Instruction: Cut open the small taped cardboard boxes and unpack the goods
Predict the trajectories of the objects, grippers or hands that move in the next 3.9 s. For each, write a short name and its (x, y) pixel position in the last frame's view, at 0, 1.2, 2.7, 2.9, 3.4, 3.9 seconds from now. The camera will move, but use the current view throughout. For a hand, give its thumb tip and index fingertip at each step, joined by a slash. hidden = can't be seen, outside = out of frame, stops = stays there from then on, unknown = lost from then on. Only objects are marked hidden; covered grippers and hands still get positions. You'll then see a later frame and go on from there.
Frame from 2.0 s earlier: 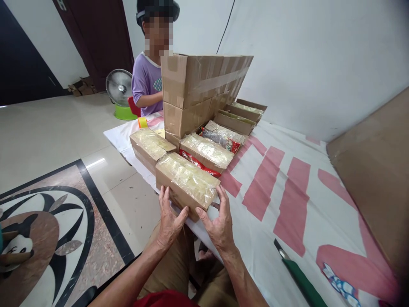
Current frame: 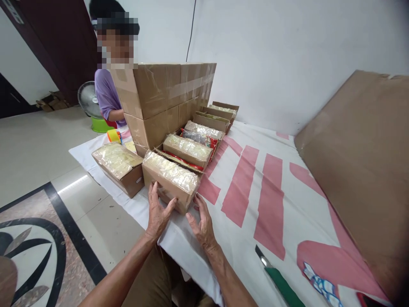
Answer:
small taped cardboard box: (118, 166) (118, 166) (118, 166) (118, 166) (118, 166) (104, 168)
left hand: (174, 197)/(157, 181) (176, 194)/(157, 179) (178, 194)/(160, 175) (175, 195)/(159, 178) (102, 171)/(86, 159) (81, 163)/(80, 164)
right hand: (189, 213)/(194, 195) (185, 219)/(190, 196) (186, 217)/(187, 198) (187, 216)/(186, 201) (171, 219)/(166, 211) (113, 200)/(125, 175)

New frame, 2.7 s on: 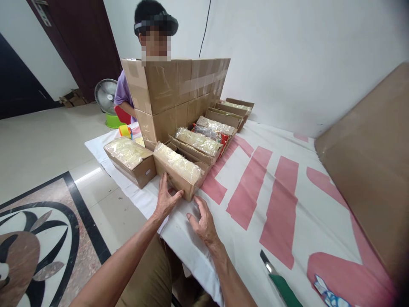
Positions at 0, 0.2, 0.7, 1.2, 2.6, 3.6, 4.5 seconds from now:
small taped cardboard box: (130, 159) (130, 159) (130, 159) (112, 160) (215, 239) (227, 255) (234, 261)
green utility knife: (280, 283) (280, 283) (280, 283) (280, 283) (280, 283) (280, 283) outside
left hand: (182, 190)/(166, 171) (179, 192)/(164, 174) (111, 163)/(99, 152) (93, 155)/(93, 156) (184, 188)/(170, 173) (191, 240)/(189, 213) (193, 223)/(194, 200)
right hand: (189, 214)/(191, 196) (190, 213)/(190, 198) (174, 214)/(170, 206) (120, 192)/(132, 169) (228, 285)/(241, 269) outside/(258, 292) outside

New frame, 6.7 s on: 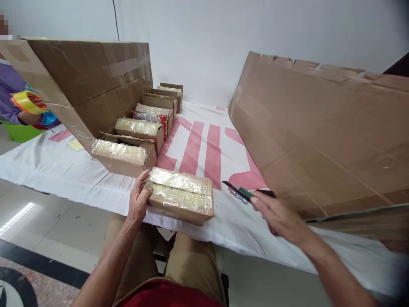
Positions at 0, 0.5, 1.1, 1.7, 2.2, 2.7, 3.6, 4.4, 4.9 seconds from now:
small taped cardboard box: (180, 195) (179, 195) (180, 198) (175, 198) (178, 197) (180, 195) (189, 161) stops
green utility knife: (246, 194) (224, 209) stops
green drink carton with white cap: hidden hidden (174, 198) (174, 198) (174, 197) (212, 178) (195, 199) (148, 216) (117, 212)
left hand: (150, 187)/(149, 173) (149, 194)/(146, 185) (144, 206)/(142, 208) (147, 201)/(145, 205) (151, 206)/(149, 201) (154, 196)/(153, 191) (156, 197)/(161, 181) (121, 234)/(128, 189) (86, 234)/(91, 190)
right hand: (247, 200)/(241, 201) (224, 201)/(219, 190) (211, 172)/(210, 172) (183, 187)/(176, 187) (175, 198)/(173, 193) (215, 180)/(210, 171) (205, 206)/(197, 185) (172, 231)/(182, 197) (143, 230)/(160, 187)

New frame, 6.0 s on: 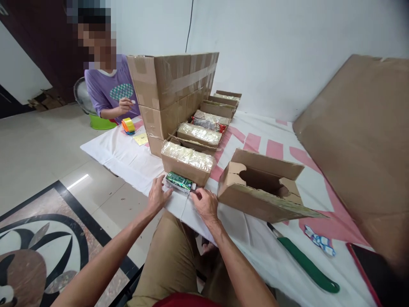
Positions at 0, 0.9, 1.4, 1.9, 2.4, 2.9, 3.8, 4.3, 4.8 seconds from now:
small taped cardboard box: (262, 188) (262, 188) (262, 188) (262, 188) (262, 188) (268, 223) (265, 242) (301, 243) (197, 184)
green drink carton with white cap: (180, 182) (188, 172) (191, 167) (187, 168) (187, 168) (187, 168) (187, 168) (187, 168) hidden
left hand: (171, 188)/(165, 174) (184, 178)/(177, 161) (188, 174)/(179, 156) (190, 202)/(188, 186) (230, 203)/(214, 179) (228, 224)/(207, 191) (222, 232)/(204, 204) (243, 230)/(229, 200) (171, 183)/(166, 175)
right hand: (192, 191)/(193, 195) (194, 181)/(193, 184) (196, 177)/(195, 178) (196, 198)/(191, 187) (323, 234)/(326, 220) (296, 267)/(323, 240) (309, 275)/(300, 237) (334, 278)/(338, 241) (213, 201)/(228, 173)

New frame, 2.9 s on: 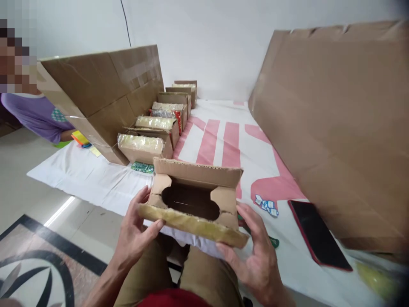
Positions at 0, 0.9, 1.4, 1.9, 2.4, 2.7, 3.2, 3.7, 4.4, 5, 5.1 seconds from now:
small taped cardboard box: (194, 203) (188, 222) (208, 215) (132, 183) (126, 176) stops
small taped cardboard box with white labels: hidden (36, 169) (36, 169) (36, 169) (36, 169) (36, 169) (36, 169) (36, 169) (4, 179) outside outside
small white and blue sticker: hidden hidden hidden hidden hidden hidden hidden hidden (96, 183) (108, 223) (123, 228)
left hand: (162, 214)/(147, 187) (159, 223)/(151, 199) (165, 217)/(165, 190) (110, 188)/(112, 180) (137, 198)/(123, 187) (134, 199)/(121, 186) (103, 203)/(99, 194) (66, 168)/(53, 164) (39, 174)/(39, 171) (17, 250)/(23, 245) (27, 268)/(33, 260)
right hand: (221, 235)/(237, 205) (228, 240)/(227, 207) (248, 235)/(257, 201) (157, 194)/(169, 164) (149, 195)/(161, 172) (149, 199)/(159, 177) (154, 215)/(151, 212) (109, 228)/(106, 200) (77, 215)/(78, 191) (95, 266)/(86, 239) (108, 282)/(100, 252)

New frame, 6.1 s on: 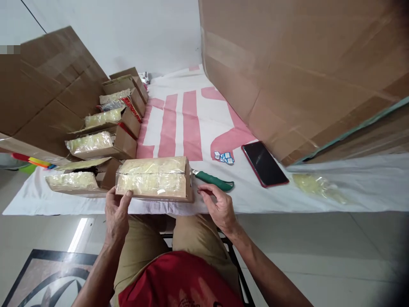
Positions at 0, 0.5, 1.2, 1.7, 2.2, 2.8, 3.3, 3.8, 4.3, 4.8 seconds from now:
small taped cardboard box with white labels: (154, 179) (153, 179) (154, 182) (155, 183) (159, 181) (163, 178) (157, 187) (162, 187) (161, 187) (128, 194)
small white and blue sticker: hidden hidden hidden hidden hidden (140, 186) (150, 189) (134, 199) (137, 198) (112, 243)
left hand: (129, 190)/(121, 187) (130, 189)/(122, 188) (130, 191)/(123, 188) (132, 192)/(124, 188) (134, 191)/(126, 188) (138, 220)/(120, 199) (141, 244)/(113, 216) (132, 207)/(137, 202) (134, 204)/(137, 204) (105, 237)/(109, 246)
right hand: (202, 192)/(197, 189) (195, 186)/(188, 186) (198, 185)/(191, 186) (224, 151)/(224, 153) (225, 155)/(221, 157) (196, 181)/(197, 166) (194, 184)/(201, 173) (195, 183)/(206, 173) (197, 185)/(207, 177) (208, 203)/(213, 178)

